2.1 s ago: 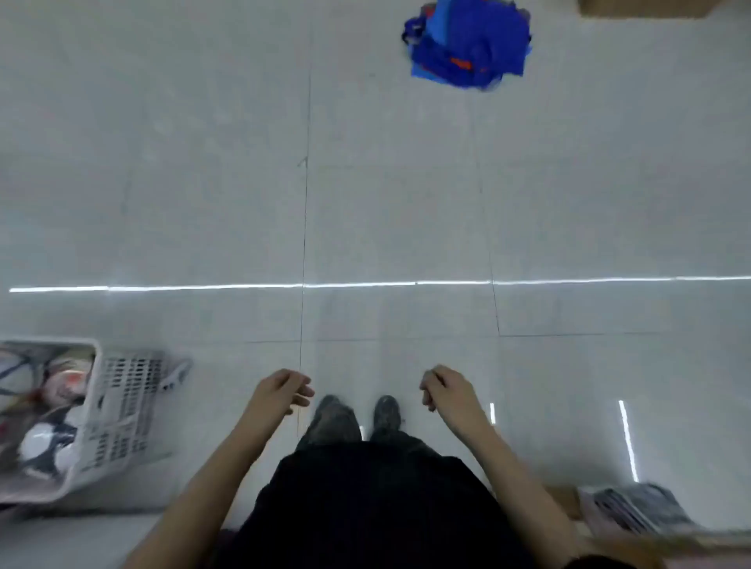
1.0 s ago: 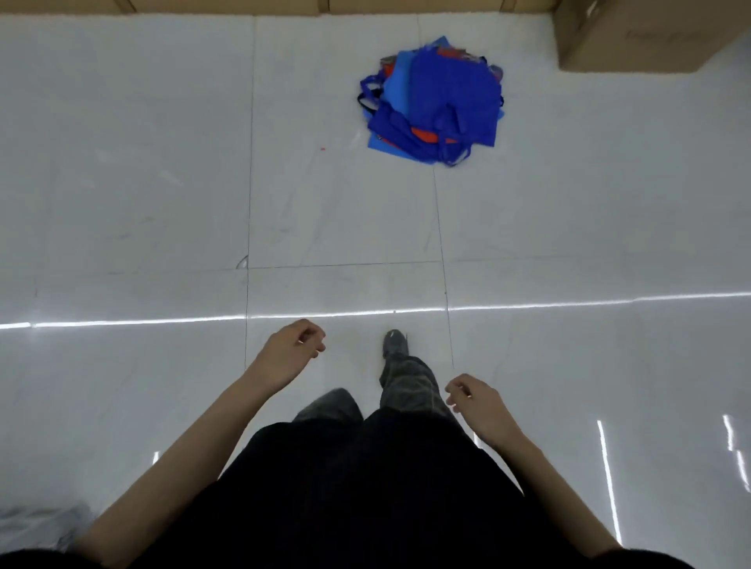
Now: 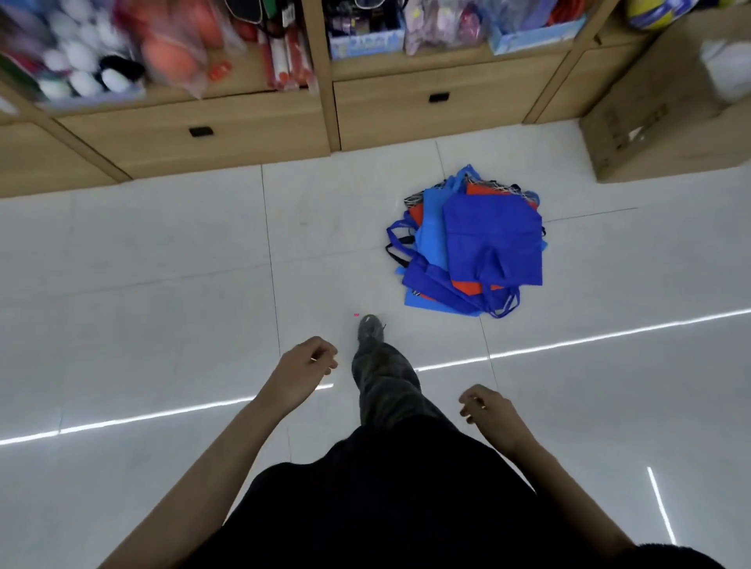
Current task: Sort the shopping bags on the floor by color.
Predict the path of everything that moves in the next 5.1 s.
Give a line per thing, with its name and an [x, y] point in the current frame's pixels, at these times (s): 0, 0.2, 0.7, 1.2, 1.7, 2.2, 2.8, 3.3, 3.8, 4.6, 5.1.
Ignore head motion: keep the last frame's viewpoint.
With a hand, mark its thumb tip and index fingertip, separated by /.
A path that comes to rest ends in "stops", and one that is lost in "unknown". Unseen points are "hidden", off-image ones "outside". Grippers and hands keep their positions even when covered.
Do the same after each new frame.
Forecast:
dark blue tote bag: [493, 238] [493, 238] [493, 238] [493, 238] [493, 238] [487, 229] [458, 270] [447, 308] [434, 297] stops
dark blue tote bag: hidden hidden hidden hidden hidden hidden [491, 233] [491, 233] [475, 246] [460, 286] [462, 319]
left hand: [329, 351]/[338, 356] [272, 302]/[279, 306] [294, 108]/[296, 113] [394, 103]/[394, 104] [451, 185]/[449, 188] [455, 204]/[451, 205] [452, 235]/[454, 239] [452, 258]/[470, 261] [450, 265]/[461, 270] [442, 257]/[459, 262] [452, 257]/[468, 258]
right hand: [468, 402]/[461, 410] [401, 287]/[399, 296] [374, 179]/[367, 188] [424, 156]/[415, 160] [439, 225]/[433, 228] [460, 242]/[448, 236] [444, 303]/[446, 317] [430, 311]/[441, 318] [446, 284]/[438, 284] [437, 274]/[449, 287] [428, 319]/[435, 319]

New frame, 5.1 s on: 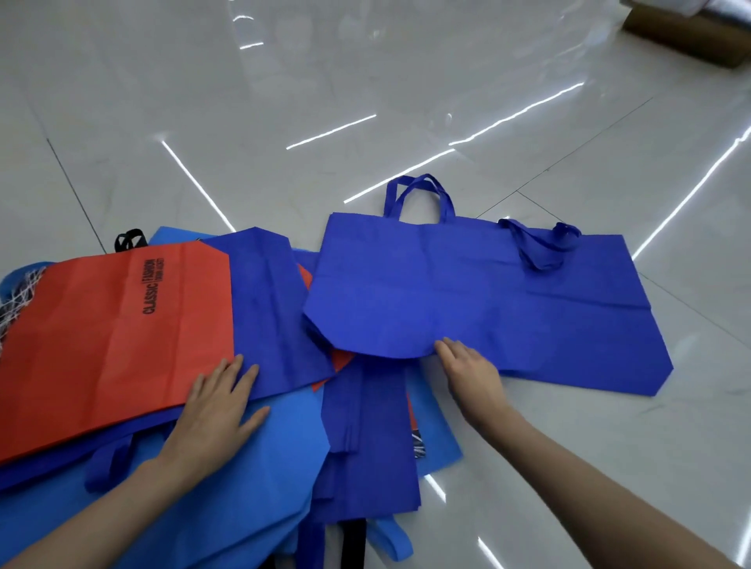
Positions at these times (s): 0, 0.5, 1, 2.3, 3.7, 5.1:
dark blue tote bag: [434, 293] [467, 294] [536, 297] [542, 295] stops
red printed tote bag: [117, 340] [117, 340] [117, 340] [219, 358] [656, 559] [619, 478]
dark blue tote bag: [270, 311] [270, 311] [270, 311] [270, 311] [270, 311] [240, 372]
left hand: [268, 402]/[253, 358] [267, 398]/[264, 373] [269, 385]/[265, 381] [228, 463]/[250, 440] [369, 433]/[368, 391] [274, 514]/[297, 428]
right hand: [459, 377]/[446, 365] [428, 372]/[429, 336] [497, 360]/[506, 334] [293, 363]/[310, 343] [514, 491]/[546, 460] [363, 359]/[385, 329]

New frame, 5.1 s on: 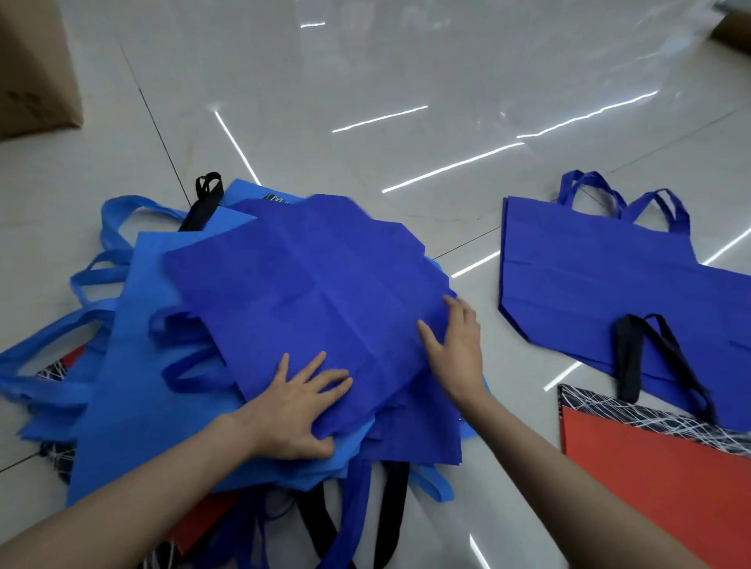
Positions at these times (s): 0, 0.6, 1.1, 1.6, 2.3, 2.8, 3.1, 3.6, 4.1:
dark blue tote bag: [311, 311] [370, 342] [473, 310] [527, 300] [623, 305] [623, 286] stops
light blue tote bag: [153, 381] [153, 381] [153, 381] [153, 381] [153, 381] [153, 381] [244, 349] [385, 236] [388, 219]
red printed tote bag: [370, 267] [370, 267] [370, 267] [370, 267] [370, 267] [370, 267] [370, 267] [370, 267] [296, 309]
left hand: [332, 439]/[353, 373] [316, 358]/[275, 319] [402, 327]/[369, 319] [427, 336]/[389, 342] [425, 337]/[393, 339] [347, 352]/[299, 311] [340, 406]/[319, 337] [316, 327]/[284, 312] [325, 391]/[301, 318]
right hand: [423, 319]/[445, 295] [478, 332]/[504, 353] [627, 317]/[620, 321] [479, 360]/[476, 358] [521, 310]/[564, 305] [381, 320]/[373, 302] [345, 325]/[348, 316] [415, 270]/[417, 266] [379, 285]/[398, 275]

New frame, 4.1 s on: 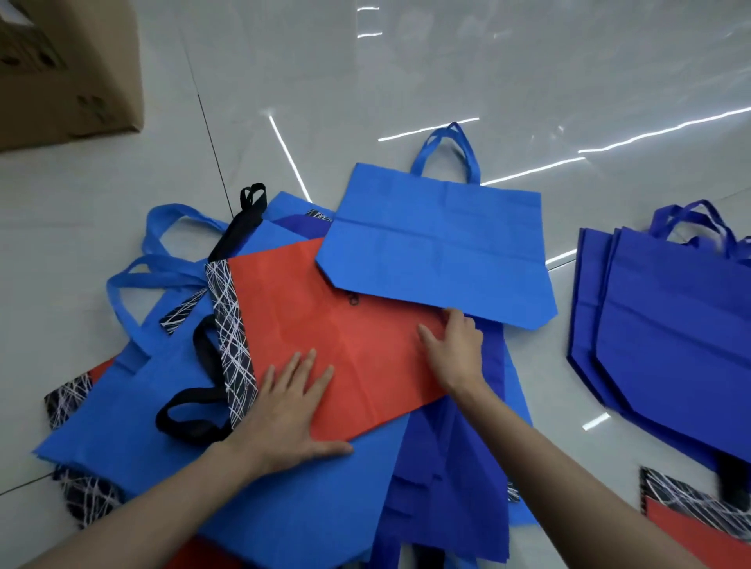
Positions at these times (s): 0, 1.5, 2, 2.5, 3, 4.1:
light blue tote bag: [440, 246] [440, 246] [440, 246] [440, 246] [440, 246] [465, 184]
red printed tote bag: [329, 340] [617, 522] [642, 536] outside outside outside
left hand: [354, 451]/[334, 354] [448, 488]/[474, 434] [466, 482]/[495, 443] [458, 473]/[481, 446] [398, 406]/[404, 370] [374, 337]/[367, 312]
right hand: [422, 324]/[444, 313] outside outside [597, 550]/[635, 516] [560, 465]/[577, 436] [445, 226]/[448, 220]

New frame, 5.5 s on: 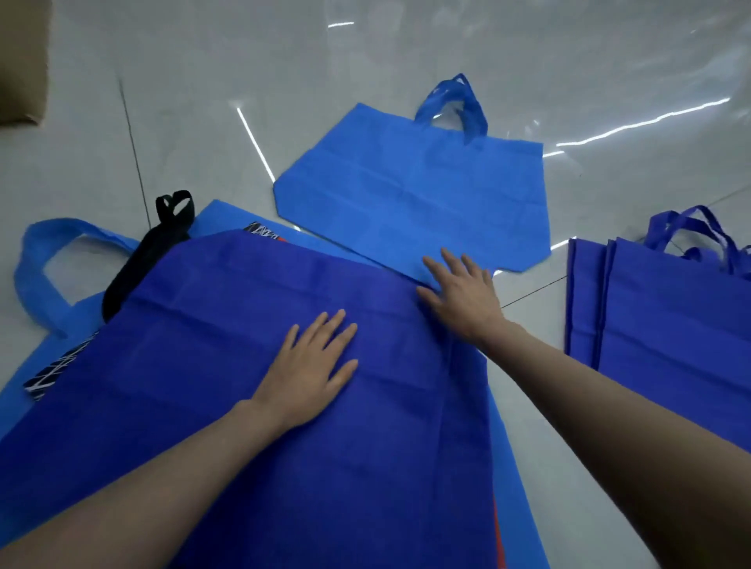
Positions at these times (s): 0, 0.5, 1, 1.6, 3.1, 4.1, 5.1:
light blue tote bag: [411, 194] [424, 185] stops
dark blue tote bag: [258, 387] [258, 387] [281, 432] [367, 485] outside [616, 338] [616, 338]
dark blue tote bag: hidden hidden outside outside outside [438, 446] outside
left hand: [357, 361]/[354, 320] [349, 369]/[347, 336] [400, 475]/[387, 387] outside/[414, 538] [436, 562]/[428, 444] [367, 550]/[431, 488] [409, 463]/[373, 418]
right hand: [420, 283]/[428, 253] [398, 268]/[413, 270] [473, 375]/[478, 374] [517, 428]/[501, 443] [701, 453]/[709, 465] [563, 402]/[546, 380] outside

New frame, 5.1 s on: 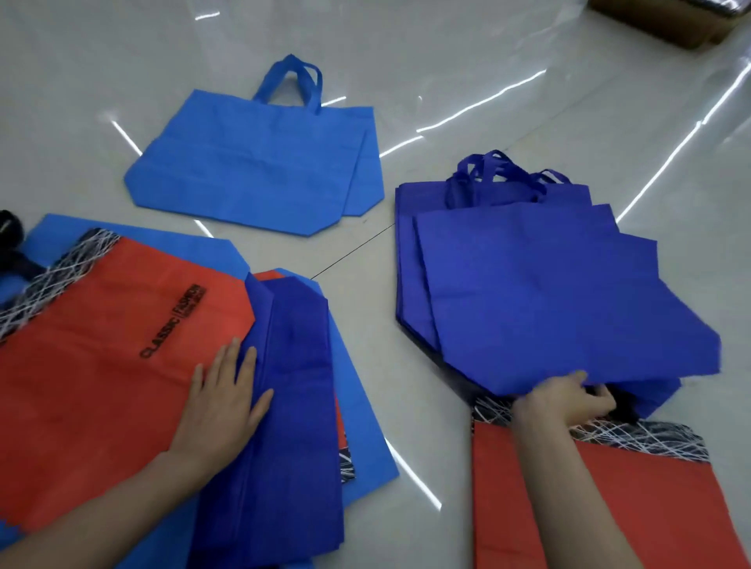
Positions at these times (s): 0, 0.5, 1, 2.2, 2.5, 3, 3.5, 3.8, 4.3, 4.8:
dark blue tote bag: [552, 299] [532, 279] stops
red printed tote bag: [111, 370] [111, 370] [250, 378] outside outside outside outside hidden hidden hidden
bunch of light blue tote bags: [164, 246] [164, 246] [164, 246] [164, 246] [164, 246] [31, 440] [92, 359] [225, 165] [270, 187] [233, 166]
left hand: [267, 394]/[242, 371] [225, 391]/[201, 354] [299, 486]/[306, 445] [323, 472]/[321, 438] [208, 456]/[196, 411] [126, 495]/[105, 507] [96, 429]/[84, 410] [107, 324]/[100, 309] [154, 364]/[147, 326] [155, 363]/[151, 338]
right hand: [572, 371]/[584, 373] [485, 358]/[465, 374] [339, 403]/[330, 403] [453, 526]/[465, 490] [364, 432]/[367, 418] [188, 403]/[204, 410] [221, 326]/[211, 329] [286, 225]/[288, 211] [277, 247]/[287, 249] [244, 234]/[239, 245]

